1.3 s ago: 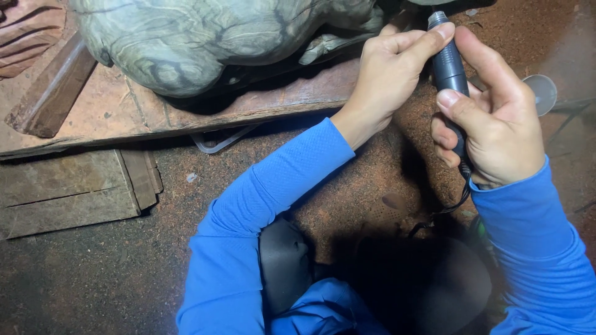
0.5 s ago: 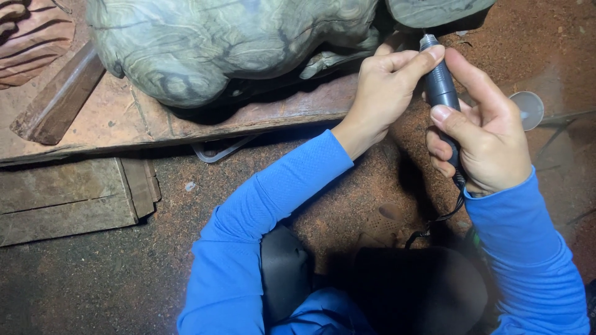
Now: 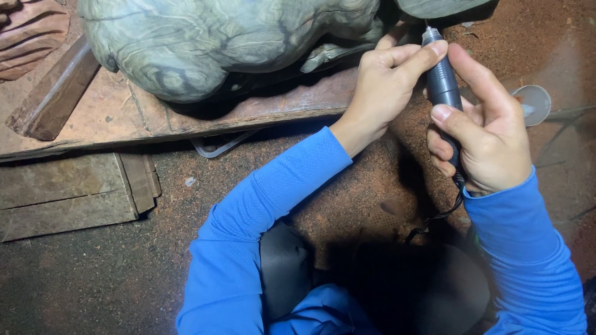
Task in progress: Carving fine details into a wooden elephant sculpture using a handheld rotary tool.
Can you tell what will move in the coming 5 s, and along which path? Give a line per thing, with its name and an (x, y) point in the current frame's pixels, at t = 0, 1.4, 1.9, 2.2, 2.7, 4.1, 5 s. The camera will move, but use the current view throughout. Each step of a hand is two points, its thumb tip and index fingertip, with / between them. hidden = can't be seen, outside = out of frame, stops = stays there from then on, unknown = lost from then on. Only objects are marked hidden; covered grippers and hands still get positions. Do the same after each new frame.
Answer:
dark gray handheld rotary tool: (445, 89) (435, 95) (392, 97) (405, 97) (362, 116) (358, 53) (352, 46)
left hand: (441, 45)/(436, 79) (436, 65)/(430, 87) (397, 66)/(408, 60) (413, 68)/(416, 79) (365, 96)/(373, 87) (369, 42)/(369, 43) (360, 45)/(363, 44)
right hand: (435, 111)/(454, 43) (423, 124)/(450, 66) (373, 120)/(412, 66) (386, 120)/(426, 69) (352, 134)/(376, 85) (342, 78)/(382, 44) (308, 92)/(346, 52)

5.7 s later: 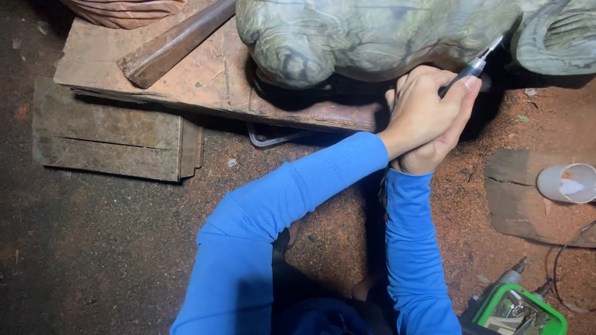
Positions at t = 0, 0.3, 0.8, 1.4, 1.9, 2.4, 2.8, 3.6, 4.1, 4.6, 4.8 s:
dark gray handheld rotary tool: (459, 82) (458, 83) (462, 85) (462, 84) (463, 86) (460, 88) (459, 93) (403, 149) (349, 135) (563, 163) outside
left hand: (468, 83)/(464, 86) (468, 85)/(464, 88) (469, 86)/(463, 91) (468, 86)/(462, 97) (471, 91)/(462, 107) (470, 91)/(461, 102) (468, 87)/(463, 91) (405, 152)/(409, 141) (349, 131)/(357, 121) (549, 157)/(562, 156) outside
right hand: (407, 110)/(446, 86) (409, 109)/(450, 85) (427, 107)/(472, 85) (427, 110)/(477, 90) (426, 114)/(475, 96) (429, 112)/(476, 96) (430, 111)/(479, 93) (386, 164)/(422, 138) (340, 153)/(367, 119) (536, 184)/(566, 144) outside

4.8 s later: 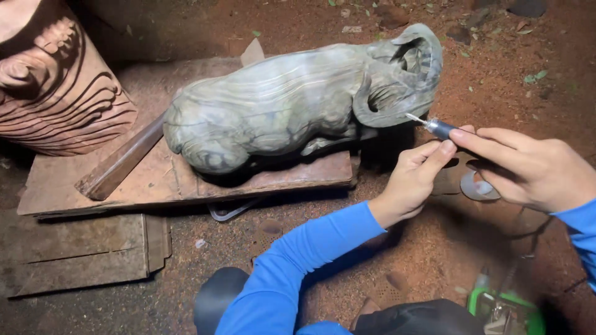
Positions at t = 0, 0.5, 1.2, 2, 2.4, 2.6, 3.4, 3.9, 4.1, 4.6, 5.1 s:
dark gray handheld rotary tool: (460, 139) (427, 107) (418, 103) (416, 105) (417, 104) (416, 103) (428, 102) (445, 114) (418, 111) (411, 106) (420, 108)
left hand: (450, 147)/(465, 139) (415, 110)/(441, 96) (406, 108)/(428, 96) (398, 111)/(429, 97) (397, 110)/(426, 96) (397, 108)/(424, 94) (411, 107)/(435, 94) (421, 116)/(445, 102) (402, 112)/(427, 98) (395, 107)/(422, 93) (399, 108)/(427, 98)
right hand: (480, 171)/(455, 137) (471, 138)/(412, 105) (452, 128)/(408, 102) (440, 135)/(399, 103) (451, 133)/(396, 103) (451, 132)/(393, 100) (449, 127)/(411, 98) (493, 149)/(428, 112) (456, 147)/(403, 112) (443, 133)/(393, 106) (454, 137)/(402, 107)

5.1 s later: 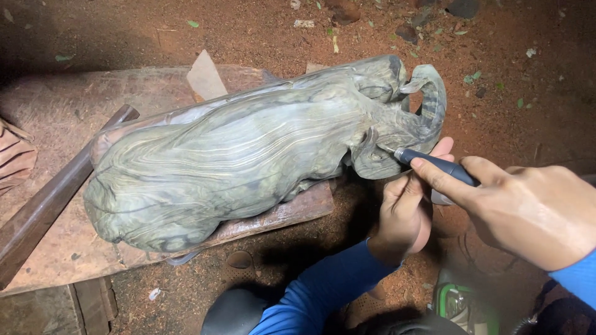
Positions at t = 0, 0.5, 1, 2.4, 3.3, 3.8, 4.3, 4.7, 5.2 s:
dark gray handheld rotary tool: (440, 167) (450, 170) (449, 169) (468, 169) (468, 163) (469, 165) (466, 167) (461, 167) (468, 163)
left hand: (420, 170)/(447, 154) (428, 172)/(453, 157) (428, 172)/(453, 155) (450, 173)/(465, 157) (453, 170)/(468, 153) (455, 173)/(470, 158) (453, 174)/(463, 153) (447, 174)/(457, 152) (452, 171)/(463, 153)
right hand: (478, 201)/(418, 164) (491, 210)/(428, 166) (482, 203)/(426, 166) (498, 194)/(454, 163) (492, 188)/(458, 159) (495, 191)/(460, 161) (493, 190)/(458, 163) (490, 191)/(452, 163) (492, 190)/(458, 161)

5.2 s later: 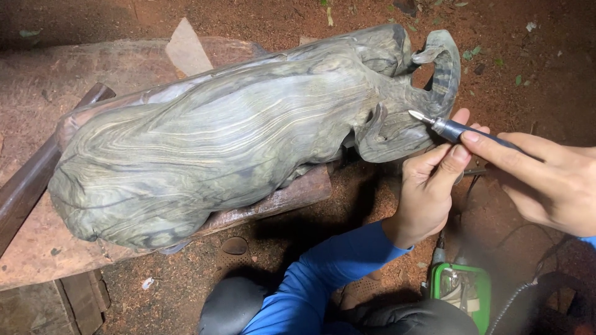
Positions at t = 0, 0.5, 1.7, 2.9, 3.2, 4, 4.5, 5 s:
dark gray handheld rotary tool: (481, 140) (480, 142) (470, 143) (486, 139) (485, 141) (480, 143) (491, 144) (479, 140)
left hand: (464, 149)/(476, 128) (464, 154)/(473, 129) (455, 154)/(462, 124) (467, 151)/(476, 126) (467, 151)/(476, 129) (462, 153)/(469, 127) (473, 155)/(485, 134) (463, 155)/(470, 126)
right hand: (504, 169)/(470, 137) (503, 170)/(471, 139) (501, 171)/(458, 138) (511, 172)/(475, 135) (510, 169)/(477, 136) (507, 168)/(469, 137) (520, 171)/(481, 139) (521, 169)/(467, 136)

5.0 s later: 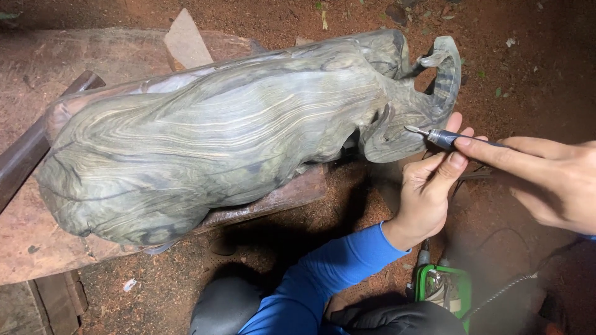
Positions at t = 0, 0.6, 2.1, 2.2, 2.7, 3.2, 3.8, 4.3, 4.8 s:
dark gray handheld rotary tool: (475, 145) (469, 143) (497, 140) (497, 140) (493, 145) (494, 144) (491, 145) (481, 145) (465, 145)
left hand: (461, 158)/(467, 132) (454, 154)/(466, 133) (480, 152)/(489, 133) (479, 153)/(489, 134) (476, 156)/(485, 140) (477, 154)/(486, 136) (474, 153)/(483, 135) (463, 153)/(471, 130) (447, 155)/(457, 128)
right hand: (512, 173)/(465, 141) (497, 166)/(452, 136) (527, 170)/(485, 134) (529, 172)/(485, 136) (525, 176)/(478, 139) (520, 169)/(481, 140) (514, 166)/(479, 138) (506, 167)/(466, 139) (490, 166)/(446, 137)

